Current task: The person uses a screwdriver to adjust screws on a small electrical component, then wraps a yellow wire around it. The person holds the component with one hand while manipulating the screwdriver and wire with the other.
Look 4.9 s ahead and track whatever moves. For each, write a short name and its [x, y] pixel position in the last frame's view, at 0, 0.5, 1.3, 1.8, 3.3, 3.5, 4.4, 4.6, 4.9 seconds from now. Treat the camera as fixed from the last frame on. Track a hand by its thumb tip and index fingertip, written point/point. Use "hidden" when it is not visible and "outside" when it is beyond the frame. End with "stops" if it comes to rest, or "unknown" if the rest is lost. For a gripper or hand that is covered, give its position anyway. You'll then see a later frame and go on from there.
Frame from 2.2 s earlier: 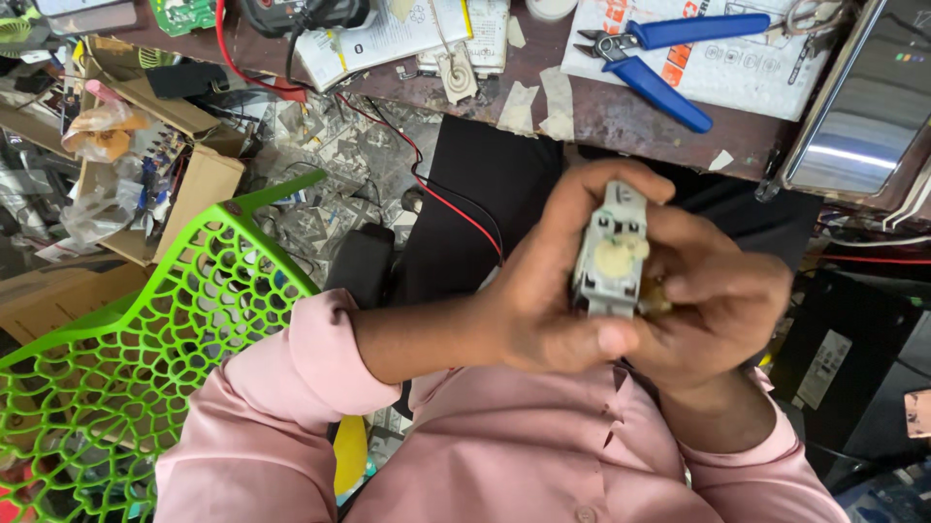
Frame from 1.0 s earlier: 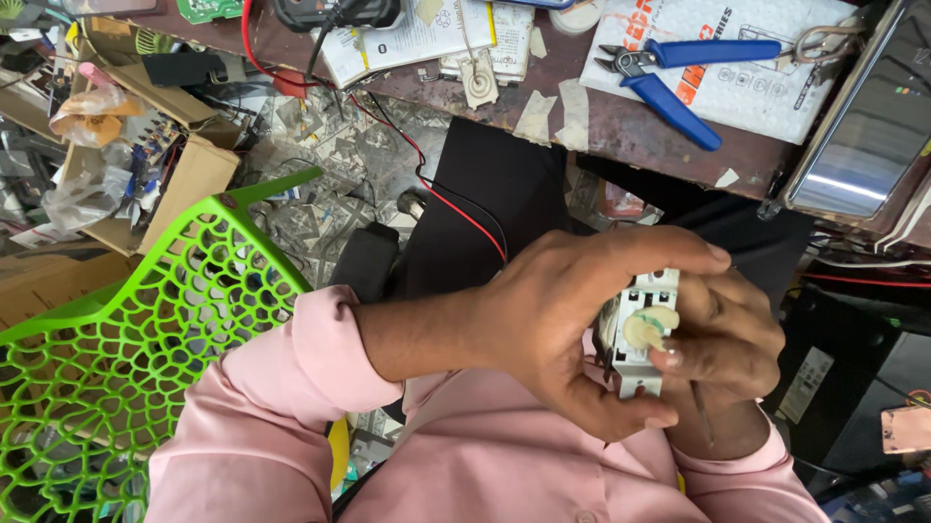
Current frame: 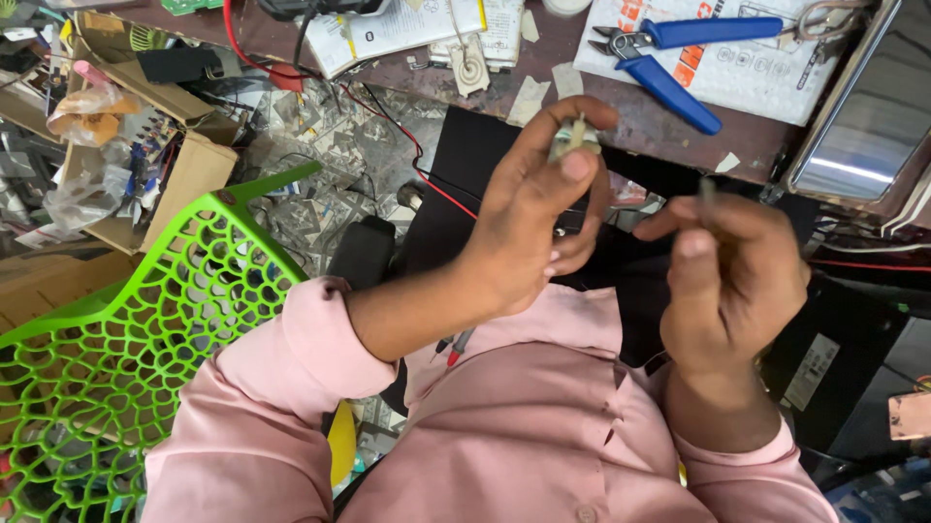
small white electrical component with metal bracket and cream shaft: [575, 157] [584, 170] [581, 169] [600, 300] [620, 405] [613, 403] [599, 387] [604, 384] [604, 358]
screwdriver with translucent yellow handle: [710, 225] [687, 208] [703, 191] [661, 291] hidden hidden [657, 357] [658, 345] [658, 328]
left hand: [580, 159]/[608, 127] [598, 176]/[618, 137] [585, 172]/[612, 134] [623, 387]/[636, 222] [652, 420]/[675, 345] [642, 420]/[670, 346] [621, 412]/[664, 327] [623, 403]/[667, 323] [636, 379]/[671, 299]
right hand: [692, 238]/[694, 214] [671, 193]/[694, 166] [663, 173]/[684, 162] [668, 275]/[695, 257] [660, 342]/[694, 325] [654, 343]/[692, 326] [644, 353]/[686, 324] [649, 349]/[694, 314] [654, 301]/[697, 290]

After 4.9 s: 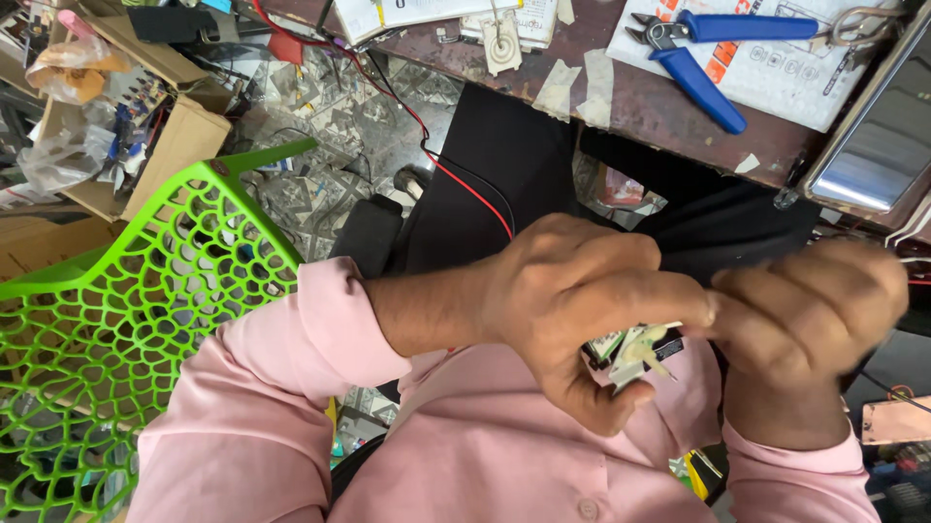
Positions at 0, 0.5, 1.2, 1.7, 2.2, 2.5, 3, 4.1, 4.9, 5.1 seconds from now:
small white electrical component with metal bracket and cream shaft: [626, 352] [630, 310] [618, 297] [617, 264] [620, 282] [618, 281] [624, 273] [672, 229] [695, 214] [701, 211]
screwdriver with translucent yellow handle: [672, 325] [684, 276] [829, 298] [723, 357] [707, 375] [695, 367] [689, 352] [768, 286] [783, 273] [789, 270]
left hand: [656, 374]/[701, 295] [655, 332]/[690, 248] [653, 320]/[668, 243] [650, 317]/[670, 197] [673, 385]/[686, 187] [679, 378]/[663, 212] [684, 389]/[687, 190] [657, 287]/[684, 128] [680, 282]/[701, 145] [689, 276]/[708, 143]
right hand: [669, 298]/[715, 289] [682, 250]/[726, 251] [789, 310]/[807, 267] [612, 309]/[641, 277] [617, 303]/[636, 292] [619, 327]/[643, 293] [631, 316]/[659, 286] [711, 262]/[748, 242] [723, 256]/[768, 233] [729, 253]/[776, 229]

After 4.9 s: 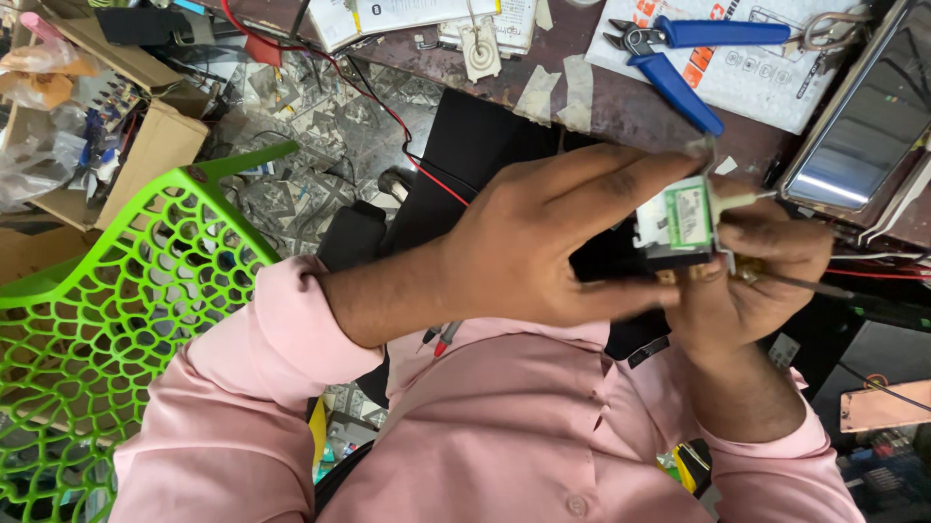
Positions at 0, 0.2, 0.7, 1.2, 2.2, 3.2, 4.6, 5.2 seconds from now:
small white electrical component with metal bracket and cream shaft: [678, 219] [683, 216] [674, 211] [653, 174] [646, 180] [638, 174] [656, 231] [640, 252]
screwdriver with translucent yellow handle: [764, 275] [769, 272] [759, 272] [750, 248] [729, 251] [724, 233] [708, 327] [673, 335]
left hand: [665, 288]/[682, 155] [673, 282]/[689, 153] [655, 251]/[683, 156] [646, 214]/[658, 132] [651, 200]/[649, 141] [639, 192]/[632, 140] [665, 301]/[684, 152] [672, 309]/[657, 186]
right hand: [705, 259]/[749, 235] [712, 256]/[756, 231] [701, 260]/[744, 229] [696, 220]/[712, 194] [657, 213]/[681, 178] [647, 204]/[656, 176] [619, 258]/[693, 233] [619, 282]/[674, 250]

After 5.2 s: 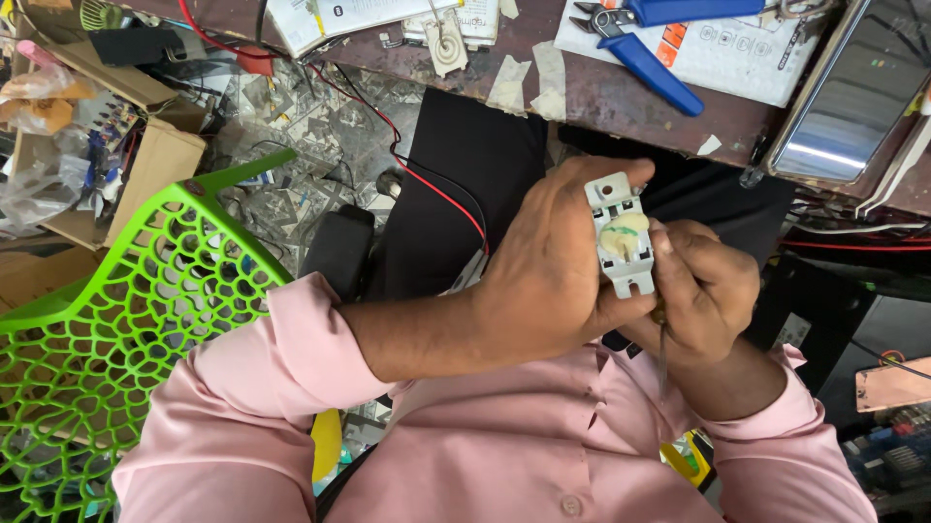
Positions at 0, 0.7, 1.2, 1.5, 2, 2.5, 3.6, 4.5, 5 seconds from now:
small white electrical component with metal bracket and cream shaft: [621, 237] [624, 285] [621, 254] [634, 269] [635, 271] [644, 266] [646, 262] [616, 246] [620, 233]
screwdriver with translucent yellow handle: [660, 320] [698, 406] [696, 348] [691, 364] [833, 230] [736, 246] [705, 227] [669, 324] [668, 322]
left hand: [656, 293]/[628, 167] [627, 378]/[665, 269] [665, 329]/[658, 208] [674, 339]/[663, 211] [659, 295]/[650, 198] [634, 239]/[658, 194] [621, 238]/[653, 197] [640, 262]/[626, 171] [645, 255]/[626, 170]
right hand: [606, 268]/[655, 232] [661, 367]/[702, 365] [621, 314]/[657, 275] [645, 286]/[661, 274] [660, 237]/[700, 221] [738, 299]/[679, 191] [665, 256]/[631, 239] [586, 284]/[634, 224] [600, 275]/[638, 226]

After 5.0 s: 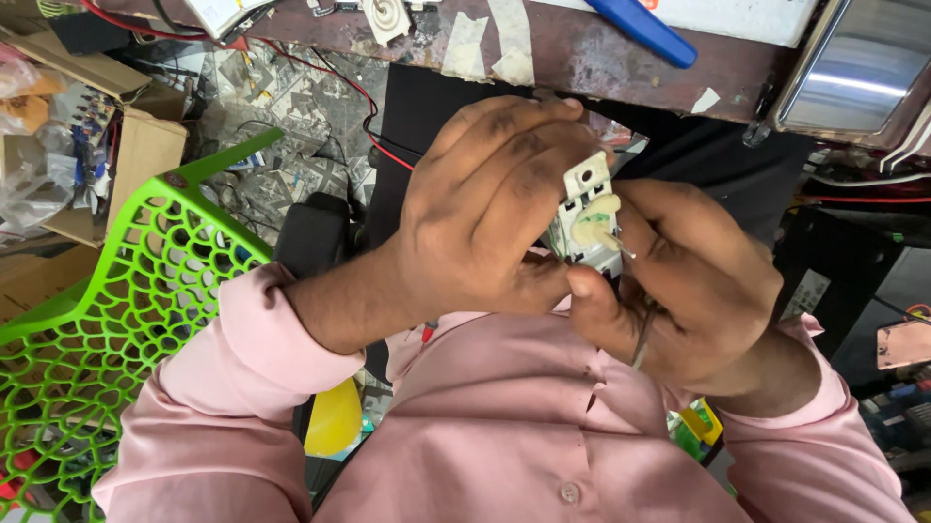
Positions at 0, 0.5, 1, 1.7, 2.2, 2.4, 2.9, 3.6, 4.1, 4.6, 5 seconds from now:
small white electrical component with metal bracket and cream shaft: [589, 221] [582, 221] [586, 235] [579, 238] [612, 219] [610, 224] [602, 231] [606, 212] [607, 232] [605, 236] [608, 239]
screwdriver with translucent yellow handle: [646, 317] [665, 263] [653, 271] [639, 282] [646, 267] [645, 272] [664, 258] [688, 240] [677, 244] [675, 248] [674, 237]
left hand: [616, 246]/[589, 151] [609, 225]/[584, 139] [612, 238]/[583, 152] [596, 224]/[587, 152] [619, 235]/[632, 125] [615, 242]/[615, 134] [606, 254]/[587, 137] [634, 248]/[604, 142] [614, 244]/[602, 145] [612, 239]/[601, 151] [602, 229]/[604, 151]
right hand: [570, 267]/[611, 210] [577, 302]/[580, 178] [586, 291]/[562, 202] [590, 295]/[567, 194] [613, 290]/[586, 221] [615, 293]/[576, 214] [608, 293]/[575, 233] [610, 268]/[588, 210] [621, 259]/[597, 210] [608, 260]/[587, 208] [624, 285]/[600, 204]

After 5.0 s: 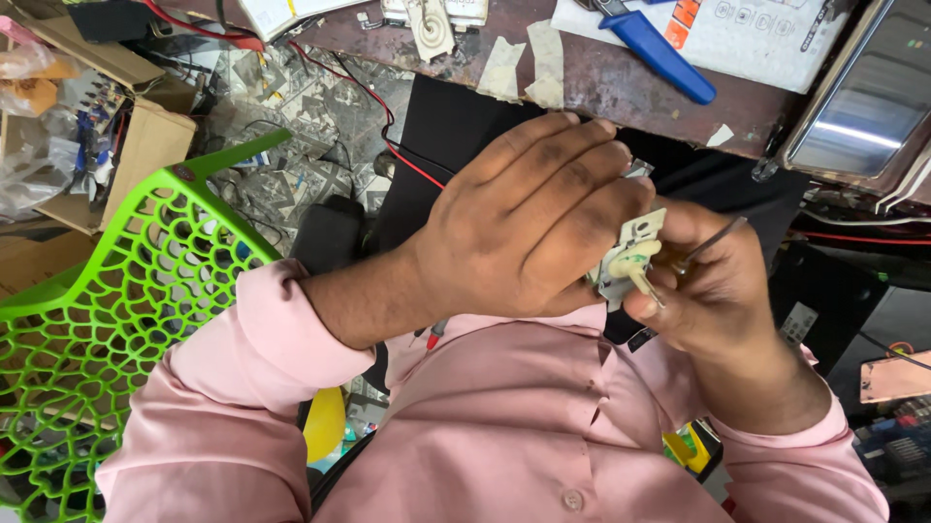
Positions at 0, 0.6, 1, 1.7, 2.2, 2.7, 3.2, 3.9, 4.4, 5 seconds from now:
small white electrical component with metal bracket and cream shaft: [627, 259] [629, 264] [632, 265] [629, 266] [630, 263] [633, 244] [641, 236] [652, 252] [632, 264] [613, 245]
screwdriver with translucent yellow handle: [687, 260] [748, 240] [771, 235] [764, 238] [763, 239] [730, 310] [727, 325] [698, 395] [697, 301] [697, 204]
left hand: [625, 248]/[634, 176] [622, 224]/[628, 184] [626, 209]/[631, 187] [619, 210]/[628, 192] [628, 200]/[627, 186] [613, 193]/[631, 172] [616, 201]/[631, 162] [615, 234]/[647, 195] [613, 215]/[639, 189] [649, 283]/[616, 178]
right hand: [638, 303]/[615, 225] [714, 248]/[672, 166] [725, 231]/[700, 154] [717, 238]/[690, 167] [714, 243]/[687, 175] [606, 271]/[667, 234] [613, 252]/[664, 237] [627, 270]/[650, 276] [631, 325]/[704, 261] [732, 192]/[692, 86]

